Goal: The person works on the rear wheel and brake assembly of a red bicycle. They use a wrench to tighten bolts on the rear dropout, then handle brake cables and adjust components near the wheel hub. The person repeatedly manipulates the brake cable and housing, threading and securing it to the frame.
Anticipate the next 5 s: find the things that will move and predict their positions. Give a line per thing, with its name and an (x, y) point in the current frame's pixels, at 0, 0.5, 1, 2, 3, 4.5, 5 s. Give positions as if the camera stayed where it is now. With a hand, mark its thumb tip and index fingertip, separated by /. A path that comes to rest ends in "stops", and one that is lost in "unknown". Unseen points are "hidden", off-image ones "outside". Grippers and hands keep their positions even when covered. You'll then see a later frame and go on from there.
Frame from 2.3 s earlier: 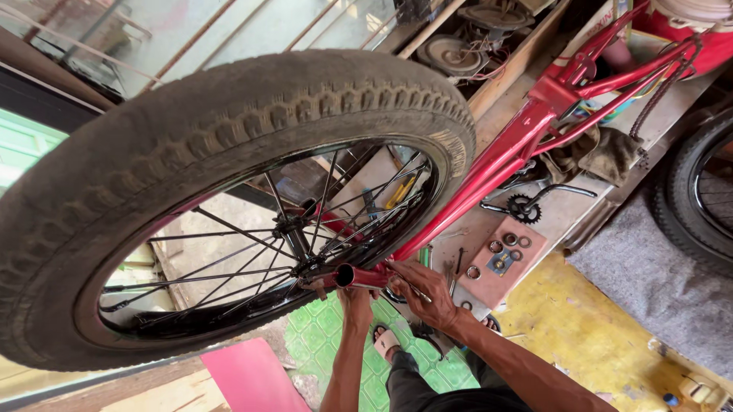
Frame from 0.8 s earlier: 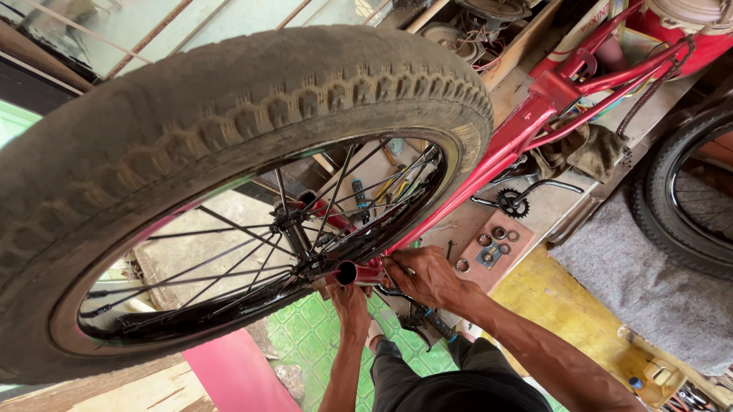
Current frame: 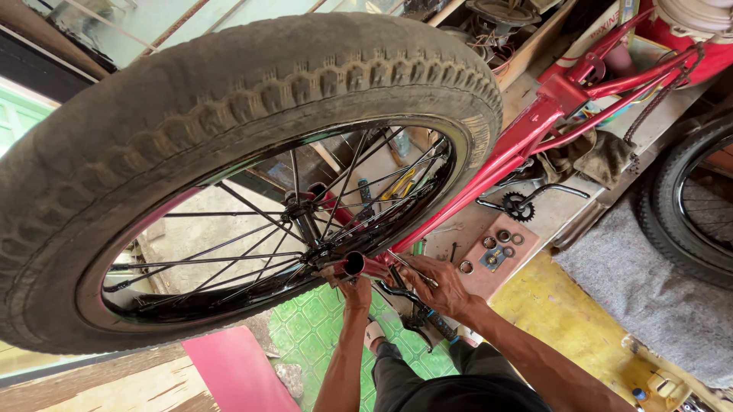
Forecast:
small silver wrench: (417, 272) (412, 277) (411, 275) (407, 260) (421, 273) (409, 274) (409, 271)
left hand: (358, 251)/(350, 245) (360, 259)/(353, 245) (358, 269)/(353, 251) (364, 261)/(357, 249) (372, 254)/(343, 237) (353, 263)/(362, 265) (368, 266)/(373, 267)
right hand: (405, 271)/(400, 258) (401, 277)/(395, 254) (403, 276)/(393, 252) (392, 254)/(390, 255) (413, 269)/(412, 269) (401, 277)/(394, 253) (416, 280)/(408, 263)

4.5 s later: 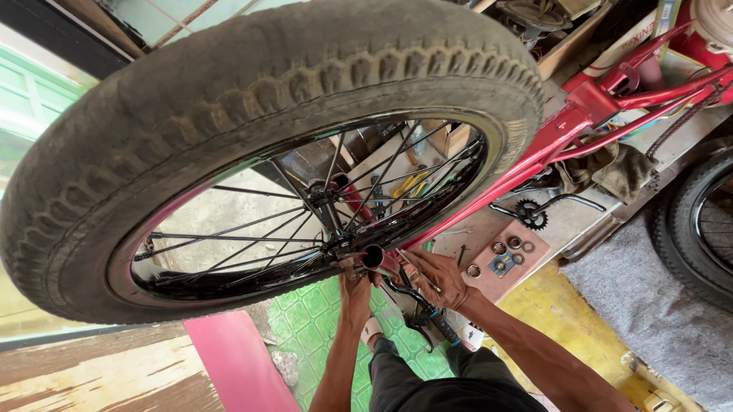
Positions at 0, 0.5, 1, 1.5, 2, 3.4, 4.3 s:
small silver wrench: (419, 272) (419, 270) (416, 262) (424, 260) (423, 256) (419, 259) (453, 260)
left hand: (362, 257)/(371, 260) (376, 261)/(381, 263) (381, 259)/(383, 265) (373, 258)/(383, 262) (382, 260)/(394, 251) (373, 256)/(383, 268) (382, 259)/(389, 256)
right hand: (410, 275)/(405, 251) (424, 279)/(418, 262) (420, 267)/(408, 250) (421, 260)/(412, 251) (419, 252)/(411, 245) (414, 261)/(405, 248) (457, 261)/(452, 252)

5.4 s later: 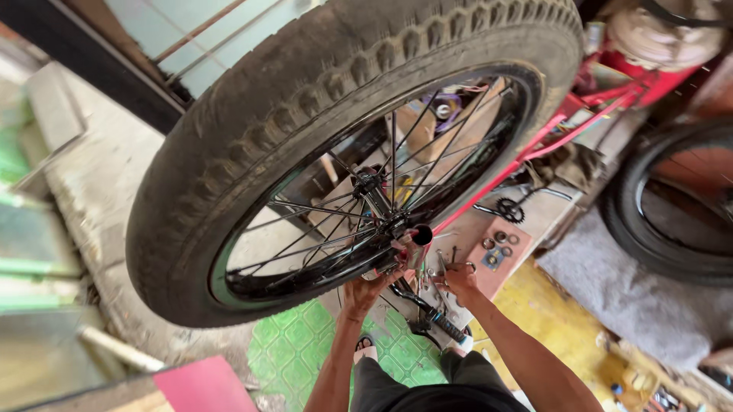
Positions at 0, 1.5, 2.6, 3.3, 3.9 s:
long silver wrench: (442, 270) (442, 280) (421, 286) (408, 284) (433, 272)
left hand: (394, 268)/(396, 262) (401, 262)/(396, 255) (374, 262)/(379, 263) (385, 266)/(387, 257) (372, 255)/(374, 240)
right hand: (444, 270)/(438, 262) (444, 282)/(436, 273) (422, 290)/(412, 282) (397, 280)/(404, 267) (417, 269)/(425, 259)

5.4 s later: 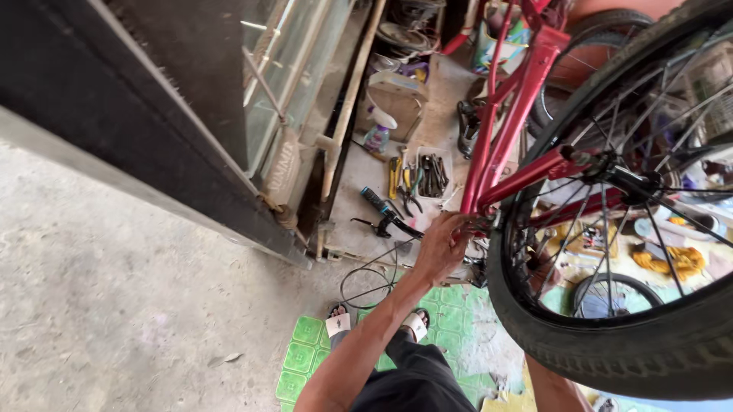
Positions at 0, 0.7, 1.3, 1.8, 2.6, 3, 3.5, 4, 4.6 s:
long silver wrench: hidden hidden hidden hidden hidden (502, 243) (503, 243) (481, 245) (478, 263)
left hand: (470, 234)/(475, 216) (480, 225)/(484, 217) (492, 233)/(495, 210) (489, 234)/(492, 210) (486, 229)/(489, 207) (464, 229)/(468, 206) (447, 246)/(448, 221) (441, 248)/(437, 230) (400, 249)/(424, 230)
right hand: (521, 244)/(536, 231) (524, 259)/(537, 244) (525, 251)/(532, 236) (528, 249)/(535, 235) (522, 255)/(524, 237) (485, 243)/(486, 226) (497, 244)/(494, 229) (472, 248)/(466, 239) (472, 270)/(465, 266)

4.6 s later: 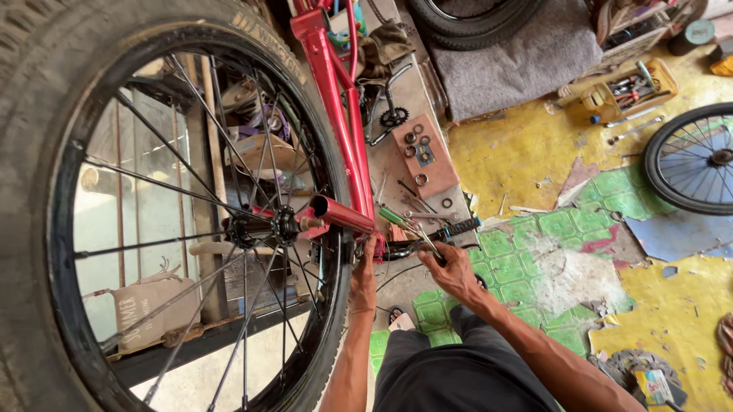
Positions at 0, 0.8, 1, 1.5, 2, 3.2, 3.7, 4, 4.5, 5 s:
long silver wrench: (427, 241) (426, 249) (431, 249) (444, 239) (446, 231) (428, 216) hidden hidden hidden hidden
left hand: (367, 261)/(372, 234) (348, 275)/(337, 267) (346, 279)/(337, 271) (348, 278)/(344, 271) (361, 267)/(363, 260) (340, 295)/(348, 296) (334, 294)/(343, 298) (329, 319)/(338, 321) (333, 350)/(340, 353) (343, 352)/(347, 358)
right hand: (421, 254)/(420, 250) (423, 262)/(423, 260) (426, 262)/(426, 259) (448, 249)/(451, 252) (440, 233)/(444, 232) (428, 205)/(431, 200) (457, 271)/(461, 269) (435, 285)/(439, 270) (399, 290)/(390, 265) (410, 289)/(401, 274)

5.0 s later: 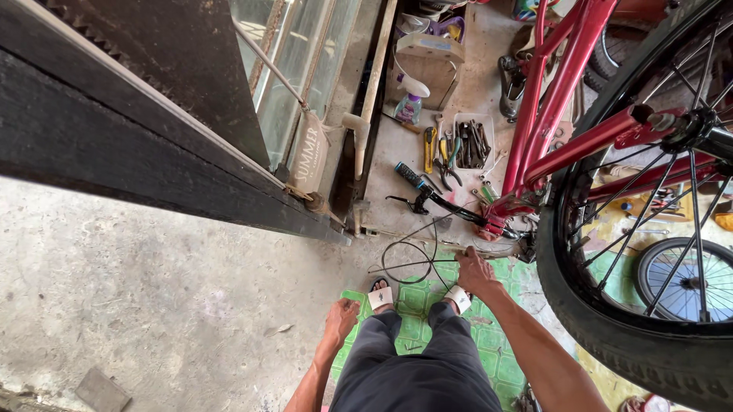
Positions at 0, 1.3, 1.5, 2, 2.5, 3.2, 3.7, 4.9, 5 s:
black brake cable: (408, 260) (413, 265) (409, 266) (407, 263) (412, 264) (425, 260) (432, 267) (443, 261) (450, 252)
left hand: (359, 299)/(356, 306) (390, 269)/(394, 271) (389, 270)/(390, 270) (385, 274)/(386, 268) (383, 274)/(393, 277) (399, 259)/(408, 266) (419, 260)/(422, 261) (428, 291)/(427, 285) (441, 283)/(438, 276)
right hand: (460, 271)/(453, 254) (461, 262)/(464, 258) (454, 263)/(456, 256) (433, 264)/(432, 249) (434, 261)/(435, 241) (439, 273)/(439, 272) (440, 285)/(442, 289) (452, 272)/(456, 266) (464, 264)/(463, 257)

